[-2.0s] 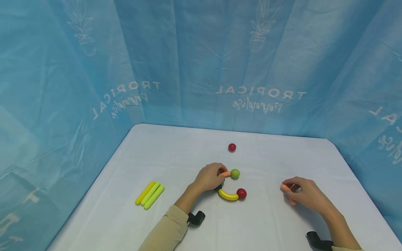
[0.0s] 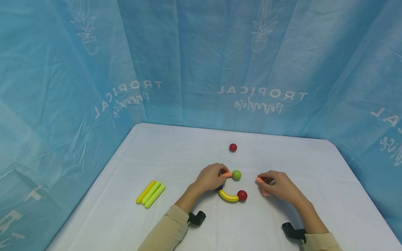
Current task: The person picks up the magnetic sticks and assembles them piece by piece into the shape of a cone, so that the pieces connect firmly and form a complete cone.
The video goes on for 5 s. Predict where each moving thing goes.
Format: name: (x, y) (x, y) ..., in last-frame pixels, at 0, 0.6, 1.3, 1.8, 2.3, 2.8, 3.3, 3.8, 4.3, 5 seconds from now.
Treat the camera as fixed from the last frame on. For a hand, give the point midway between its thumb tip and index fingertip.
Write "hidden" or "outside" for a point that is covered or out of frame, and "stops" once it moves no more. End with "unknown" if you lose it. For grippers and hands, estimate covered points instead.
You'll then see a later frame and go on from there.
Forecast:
curved orange magnetic stick: (263, 186) (256, 185) (250, 184) (248, 183) (247, 183) (245, 185) (246, 188) (247, 189) (246, 195) (245, 195)
left hand: (222, 175) (223, 175) (223, 175) (223, 175) (223, 175) (222, 176) (222, 175) (191, 170) (164, 172) (152, 181)
right hand: (253, 181) (244, 180) (240, 178) (238, 179) (237, 179) (236, 179) (234, 176) (234, 177) (238, 180) (238, 180)

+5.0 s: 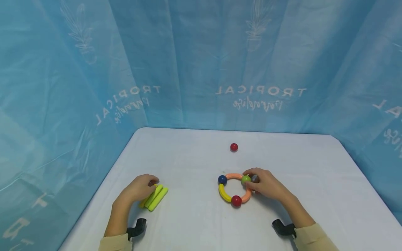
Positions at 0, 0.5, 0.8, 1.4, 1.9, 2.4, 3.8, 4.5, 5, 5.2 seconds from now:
straight yellow magnetic stick: (148, 196) (149, 193) (156, 184) (182, 170) (197, 165) (212, 166) (222, 170) (224, 168) (225, 166) (227, 163)
left hand: (154, 184) (154, 182) (160, 172) (182, 162) (196, 157) (209, 158) (215, 163) (166, 172) (161, 178) (161, 182)

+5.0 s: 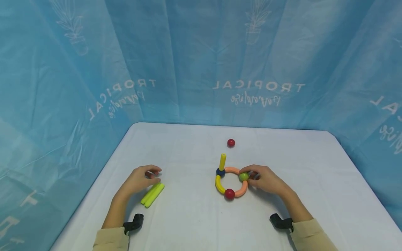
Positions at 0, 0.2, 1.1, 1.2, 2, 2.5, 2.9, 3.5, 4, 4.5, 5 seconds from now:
curved orange magnetic stick: (242, 190) (241, 190) (234, 191) (231, 192) (223, 195) (221, 194) (219, 192) stops
ring base of magnetic balls and curved sticks: (231, 183) (231, 181) (229, 179) (227, 180) (225, 182) stops
straight yellow magnetic stick: (222, 162) (224, 159) (227, 156) (227, 157) (229, 160) stops
straight lime green magnetic stick: (150, 193) (150, 193) (152, 190) (152, 188) (163, 173) (173, 168) (179, 167) (189, 165) (198, 165) (208, 165) (210, 167)
left hand: (157, 175) (157, 178) (155, 179) (154, 177) (162, 164) (170, 161) (176, 159) (187, 159) (195, 159) (204, 160) (206, 162)
right hand: (239, 176) (239, 177) (237, 181) (236, 183) (233, 186) (231, 186) (230, 186) stops

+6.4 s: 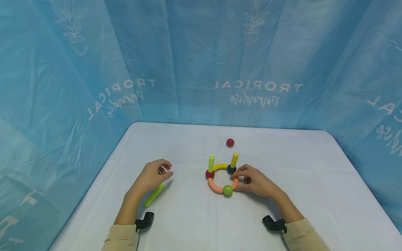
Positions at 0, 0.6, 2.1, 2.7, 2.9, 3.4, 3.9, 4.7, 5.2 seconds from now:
curved orange magnetic stick: (214, 188) (213, 181) (210, 180) (208, 180) (208, 180) stops
straight yellow magnetic stick: (234, 160) (237, 161) (237, 167) (236, 170) stops
straight lime green magnetic stick: (155, 195) (155, 195) (161, 186) (172, 179) (175, 177) (185, 169) (199, 169) (215, 180) (216, 180)
left hand: (168, 170) (165, 175) (165, 176) (171, 170) (173, 168) (181, 161) (195, 163) (212, 174) (214, 173)

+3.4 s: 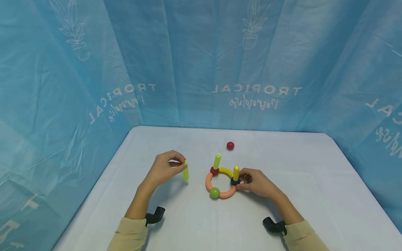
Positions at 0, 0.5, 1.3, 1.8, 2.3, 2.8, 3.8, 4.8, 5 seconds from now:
straight lime green magnetic stick: (185, 172) (200, 171) (215, 182) stops
left hand: (182, 164) (195, 166) (212, 176) (214, 176) (205, 162) (210, 163) (208, 168) stops

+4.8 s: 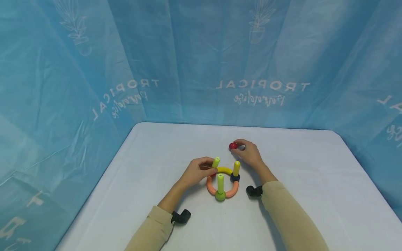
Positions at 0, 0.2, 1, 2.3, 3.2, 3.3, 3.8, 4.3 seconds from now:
red magnetic ball: (233, 146) (233, 148) (229, 148) (220, 157) (220, 156) (221, 157) (222, 159) (223, 161)
right hand: (229, 146) (229, 148) (225, 147) (219, 156) (230, 170) (230, 171) (226, 171) (225, 172)

